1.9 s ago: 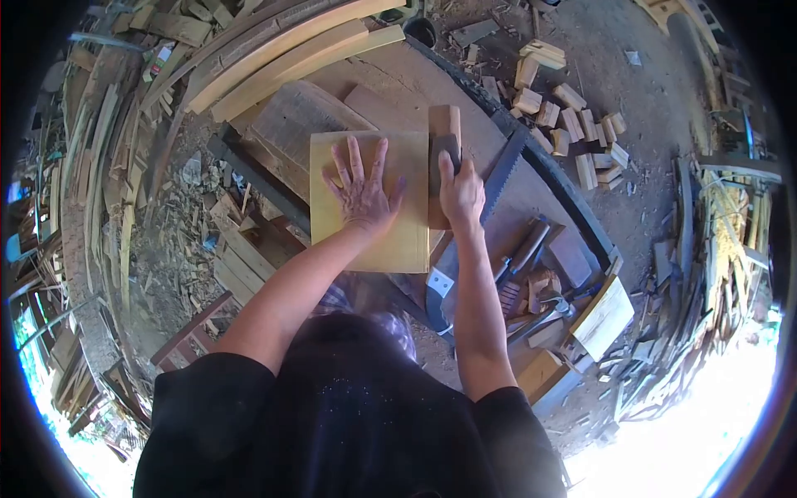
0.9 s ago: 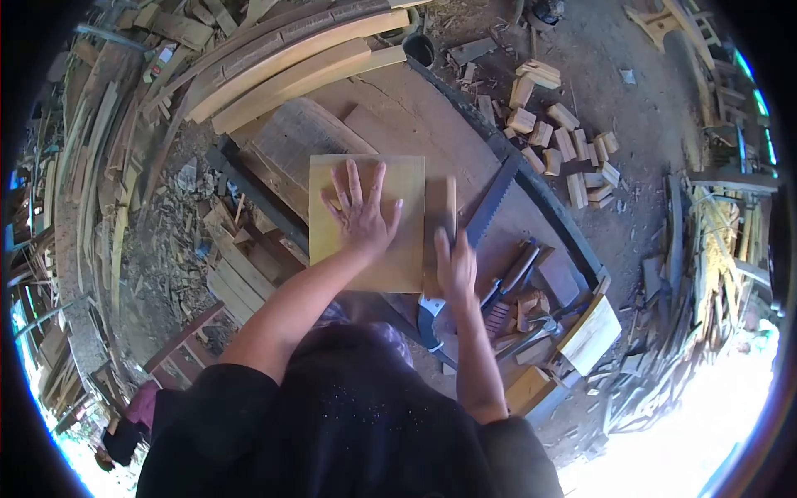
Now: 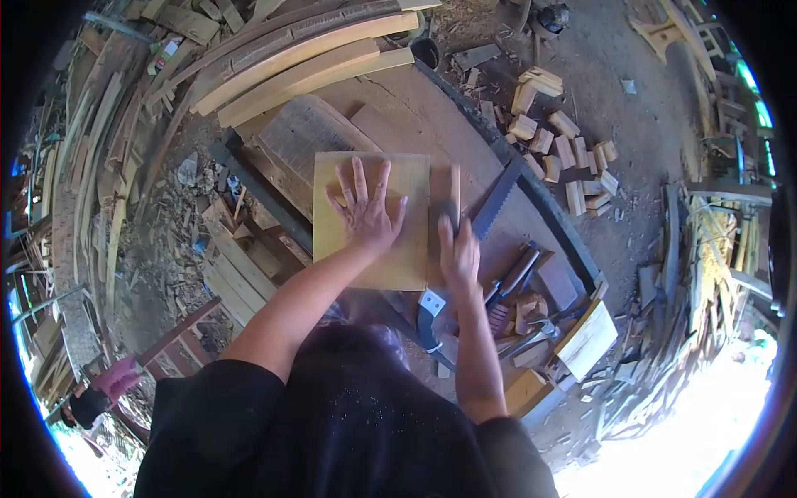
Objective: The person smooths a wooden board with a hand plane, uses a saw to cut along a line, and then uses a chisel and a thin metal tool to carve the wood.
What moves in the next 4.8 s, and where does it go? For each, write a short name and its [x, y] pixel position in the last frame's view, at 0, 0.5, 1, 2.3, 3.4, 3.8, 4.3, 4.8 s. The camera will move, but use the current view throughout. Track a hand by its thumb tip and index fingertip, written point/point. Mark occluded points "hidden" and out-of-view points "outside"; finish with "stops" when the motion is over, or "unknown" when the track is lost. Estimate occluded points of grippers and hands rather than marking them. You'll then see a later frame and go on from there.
wooden sanding block: [445, 222] [445, 247] [444, 261] [498, 334] [547, 345] [541, 348] stops
right hand: [444, 222]/[456, 227] [444, 246]/[454, 248] [444, 260]/[451, 262] [496, 343]/[500, 349] [521, 355]/[535, 366] [520, 361]/[542, 374] [492, 360]/[504, 360] [447, 338]/[467, 334]

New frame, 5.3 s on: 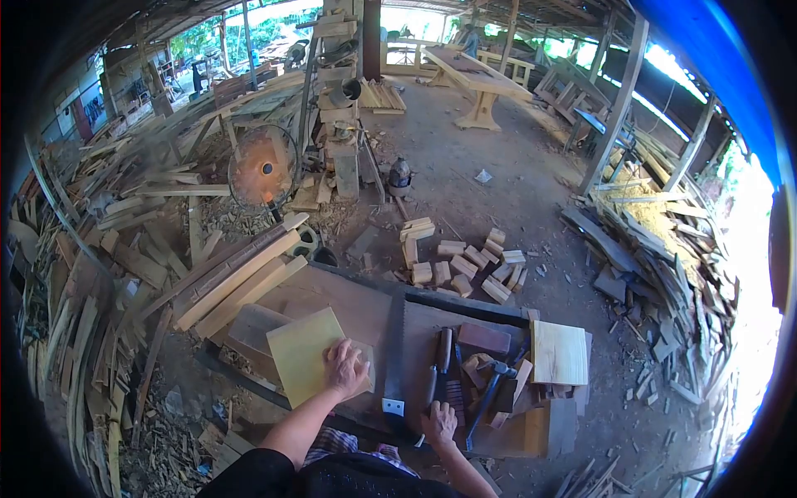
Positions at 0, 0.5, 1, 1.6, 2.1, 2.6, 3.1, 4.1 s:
hand saw with black handle: [395, 369] [395, 369] [395, 369] [395, 369] [395, 369] [403, 365] [375, 376] [467, 363]
right hand: [422, 417]/[434, 408] [421, 416]/[435, 409] [420, 414]/[434, 408] [424, 415]/[436, 408] [399, 404]/[413, 398] [396, 416]/[410, 408] [399, 431]/[405, 423] [453, 408]/[472, 396]

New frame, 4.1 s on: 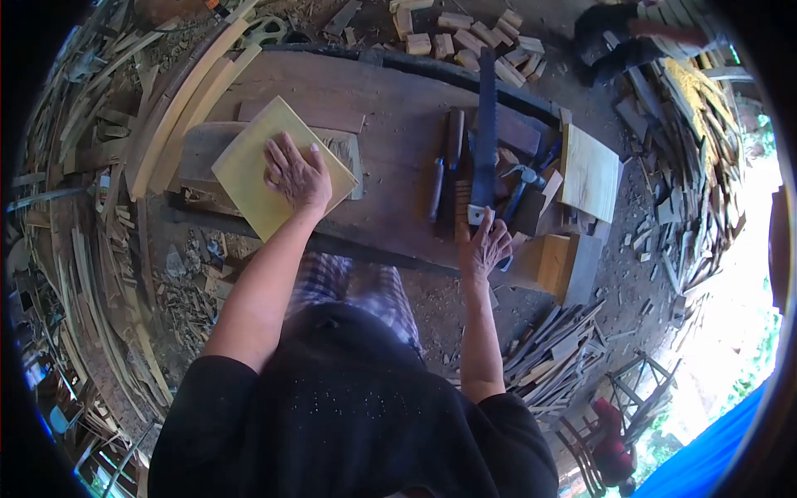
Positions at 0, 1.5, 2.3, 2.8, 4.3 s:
flat file with dark handle: [452, 162] [377, 191] [355, 182] [354, 188] [346, 176]
right hand: [465, 223]/[491, 210] [398, 238]/[401, 226] [384, 227]/[387, 220] [384, 230]/[386, 225] [375, 217]/[376, 209]

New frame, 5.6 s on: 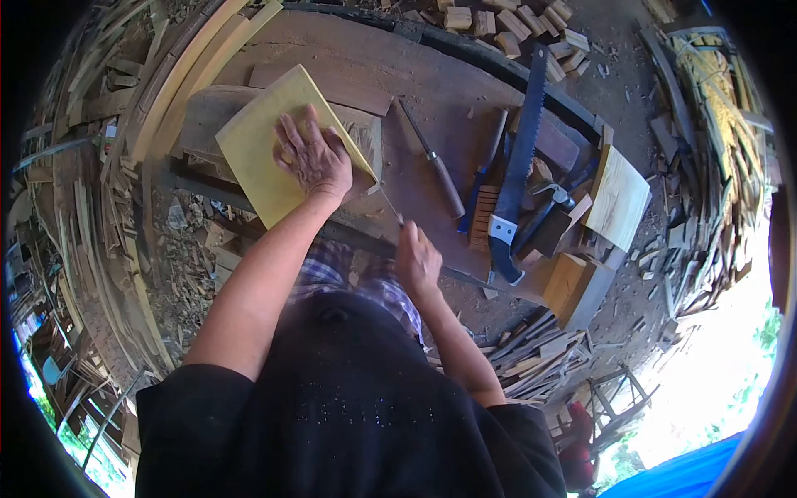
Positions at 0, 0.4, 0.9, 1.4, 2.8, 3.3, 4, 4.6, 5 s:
flat file with dark handle: [382, 190] [384, 192] [375, 181] [379, 163] [359, 152] [378, 169] [359, 162] [346, 138] [345, 148]
right hand: [402, 237]/[406, 233] [402, 239]/[406, 235] [394, 233]/[400, 230] [397, 218]/[403, 217] [376, 204]/[387, 201] [398, 218]/[410, 217] [379, 224]/[391, 215] [369, 199]/[379, 190] [364, 211]/[377, 202]

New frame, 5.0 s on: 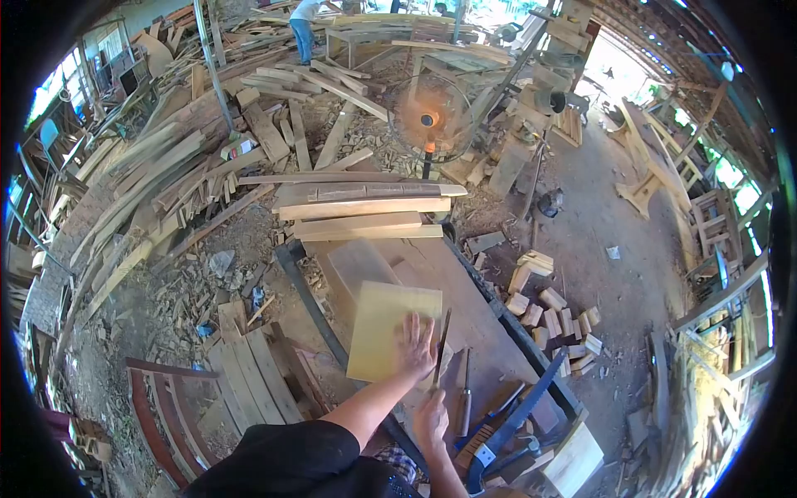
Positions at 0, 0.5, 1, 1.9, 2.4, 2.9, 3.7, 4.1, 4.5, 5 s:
flat file with dark handle: [440, 357] [440, 375] [442, 364] [442, 367] [439, 386] [441, 367] [441, 364] [439, 385] [438, 374] [434, 396]
right hand: [425, 397]/[435, 397] [428, 415]/[437, 417] [430, 405]/[438, 405] [429, 404]/[436, 405] [432, 421]/[436, 424] [436, 405]/[439, 404] [435, 398]/[440, 395] [433, 416]/[439, 418] [433, 406]/[438, 409] [430, 419]/[434, 421]

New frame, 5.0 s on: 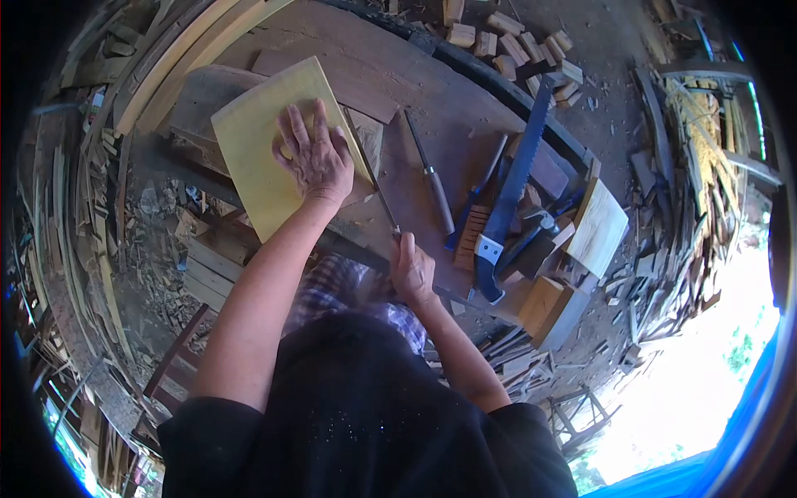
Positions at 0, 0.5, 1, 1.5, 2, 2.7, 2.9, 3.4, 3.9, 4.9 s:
flat file with dark handle: [381, 202] [366, 165] [379, 188] [374, 175] [369, 165] [369, 165] [382, 192] [363, 153] [394, 204] [374, 179]
right hand: [391, 238]/[399, 238] [380, 222]/[389, 224] [389, 240]/[397, 237] [389, 227]/[396, 226] [384, 219]/[391, 219] [380, 217]/[388, 214] [390, 239]/[401, 238] [378, 206]/[387, 205] [406, 251]/[414, 248] [384, 225]/[395, 220]

